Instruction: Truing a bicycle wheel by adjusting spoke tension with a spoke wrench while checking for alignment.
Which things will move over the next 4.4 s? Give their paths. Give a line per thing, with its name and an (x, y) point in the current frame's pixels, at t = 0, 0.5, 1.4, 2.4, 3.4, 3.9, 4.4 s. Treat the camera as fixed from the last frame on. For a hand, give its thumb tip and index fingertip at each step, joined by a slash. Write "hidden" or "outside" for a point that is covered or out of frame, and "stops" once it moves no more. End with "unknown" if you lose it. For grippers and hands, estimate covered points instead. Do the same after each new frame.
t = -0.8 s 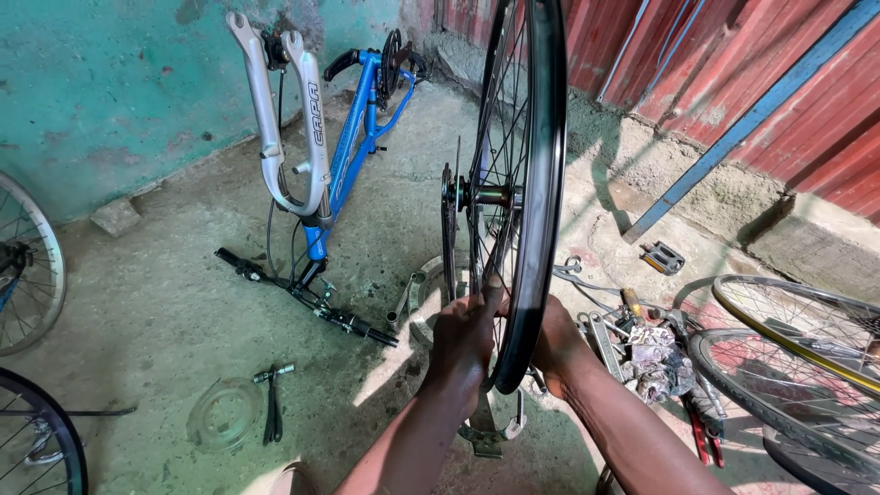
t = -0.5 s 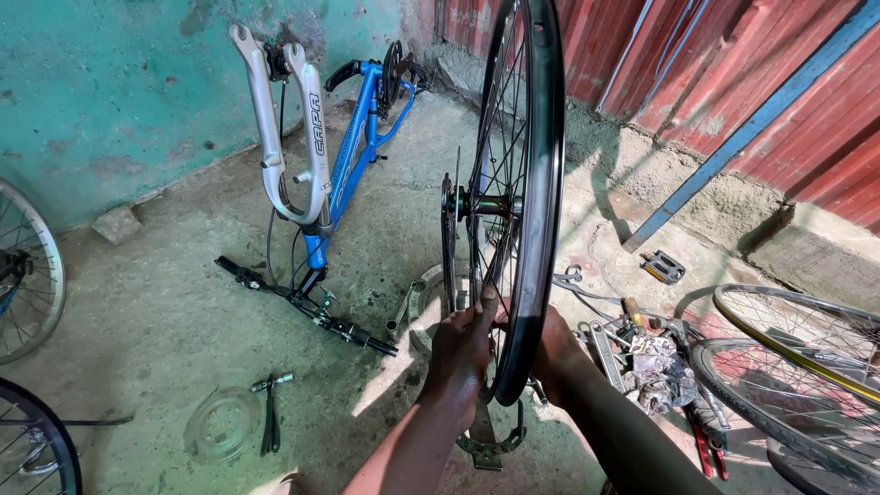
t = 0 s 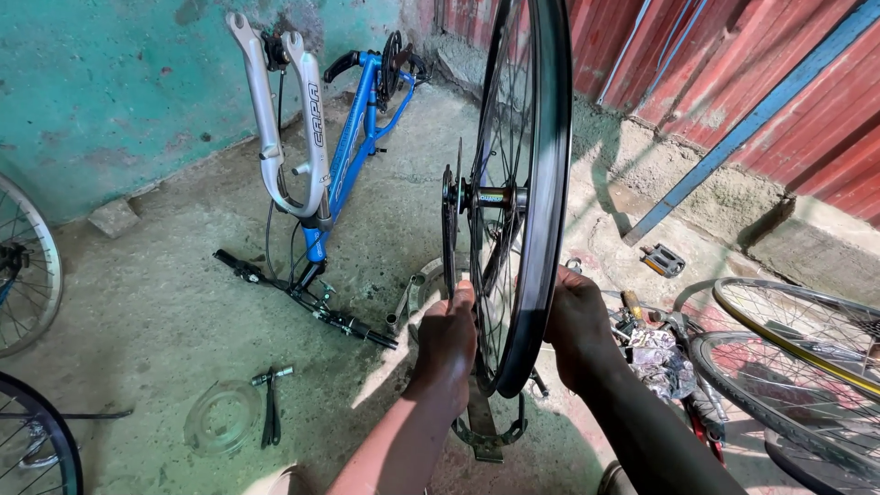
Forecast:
left hand: (462, 299)/(453, 324) (464, 266)/(487, 288) (454, 268)/(452, 295) (476, 256)/(488, 284) (445, 256)/(475, 267) (490, 260)/(509, 304) (477, 266)/(482, 260)
right hand: (529, 266)/(532, 308) (521, 284)/(516, 299) (520, 265)/(514, 283) (586, 262)/(584, 257) (532, 269)/(509, 273) (540, 286)/(535, 288) (525, 269)/(516, 278)

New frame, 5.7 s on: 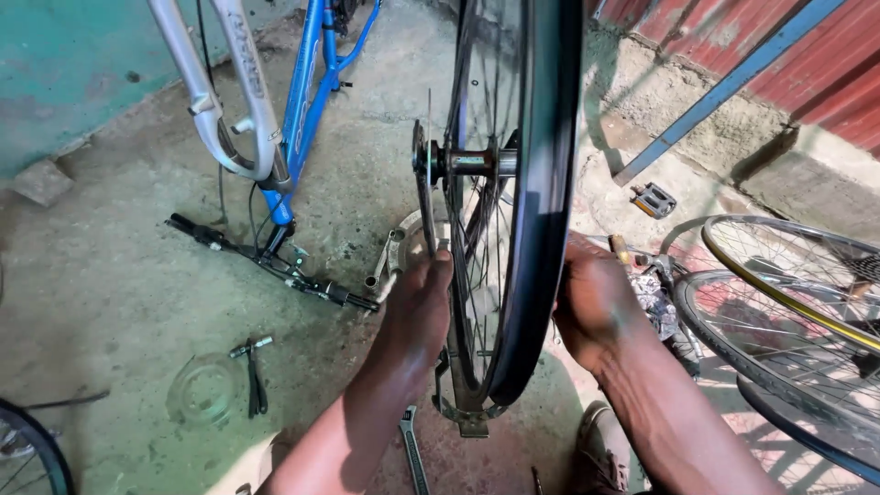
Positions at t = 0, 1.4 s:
left hand: (441, 251)/(447, 266) (446, 277)/(454, 289)
right hand: (538, 239)/(531, 254) (500, 245)/(487, 256)

